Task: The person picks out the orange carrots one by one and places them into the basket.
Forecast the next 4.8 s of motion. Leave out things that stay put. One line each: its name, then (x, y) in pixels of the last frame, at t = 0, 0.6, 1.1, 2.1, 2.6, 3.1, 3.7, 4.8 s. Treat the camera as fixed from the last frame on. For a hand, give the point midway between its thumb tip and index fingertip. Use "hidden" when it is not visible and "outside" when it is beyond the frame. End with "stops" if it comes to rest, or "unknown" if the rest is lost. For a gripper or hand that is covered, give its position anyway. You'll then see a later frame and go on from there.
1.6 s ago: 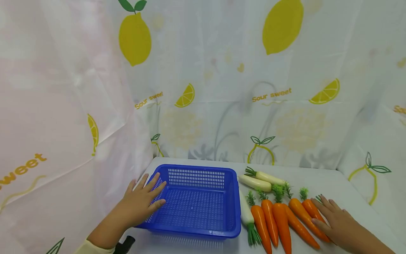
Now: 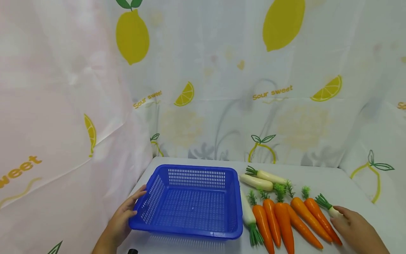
dark orange carrot: (320, 217) (320, 217) (319, 216) (319, 216) (319, 218) (319, 212) (305, 208) (280, 205)
right hand: (330, 219) (318, 221) (318, 224) (319, 224) (318, 223) (317, 217) (304, 210) (279, 206)

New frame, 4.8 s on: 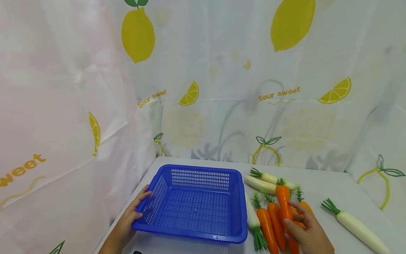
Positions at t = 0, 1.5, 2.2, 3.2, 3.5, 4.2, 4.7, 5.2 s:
dark orange carrot: (285, 210) (246, 198) (234, 195) (222, 194) (218, 192) (208, 187) (202, 186) (189, 188)
right hand: (285, 210) (250, 202) (240, 201) (224, 197) (218, 196) (205, 189) (198, 189) (182, 191)

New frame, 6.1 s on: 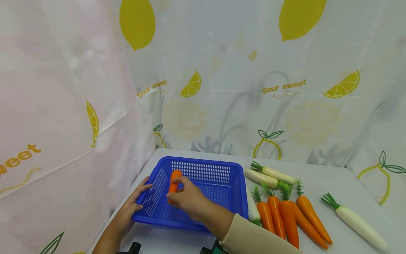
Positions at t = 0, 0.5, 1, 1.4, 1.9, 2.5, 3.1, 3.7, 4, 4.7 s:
dark orange carrot: (174, 186) (170, 188) (162, 196) (165, 198) stops
right hand: (165, 189) (162, 191) (157, 199) (158, 202) (165, 210) (176, 212) (187, 214) (203, 203) (212, 198) (231, 195)

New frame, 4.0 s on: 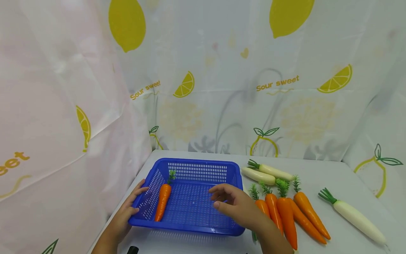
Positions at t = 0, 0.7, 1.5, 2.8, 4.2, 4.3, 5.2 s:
right hand: (208, 198) (227, 194) (253, 198) (291, 203) (303, 211) stops

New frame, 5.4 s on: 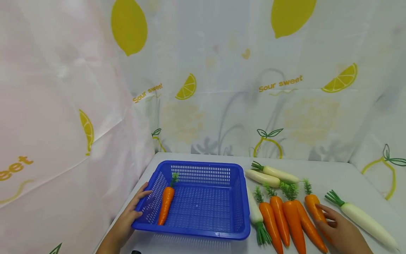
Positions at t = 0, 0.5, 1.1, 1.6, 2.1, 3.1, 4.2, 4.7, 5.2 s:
light orange carrot: (318, 215) (317, 213) (313, 210) (306, 208) (298, 209) (276, 211) (254, 207) (242, 208) (235, 208)
right hand: (311, 215) (312, 210) (311, 205) (306, 202) (296, 201) (275, 201) (252, 197) (240, 197) (233, 196)

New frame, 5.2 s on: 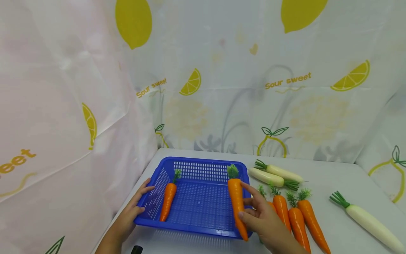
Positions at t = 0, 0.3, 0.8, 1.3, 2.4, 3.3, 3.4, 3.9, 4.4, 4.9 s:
light orange carrot: (239, 207) (233, 207) (228, 205) (224, 203) (213, 194) (201, 187) (199, 187) (188, 190) (183, 185) (181, 187)
right hand: (236, 195) (231, 196) (226, 194) (221, 190) (209, 185) (194, 180) (193, 179) (182, 182) (178, 178) (177, 181)

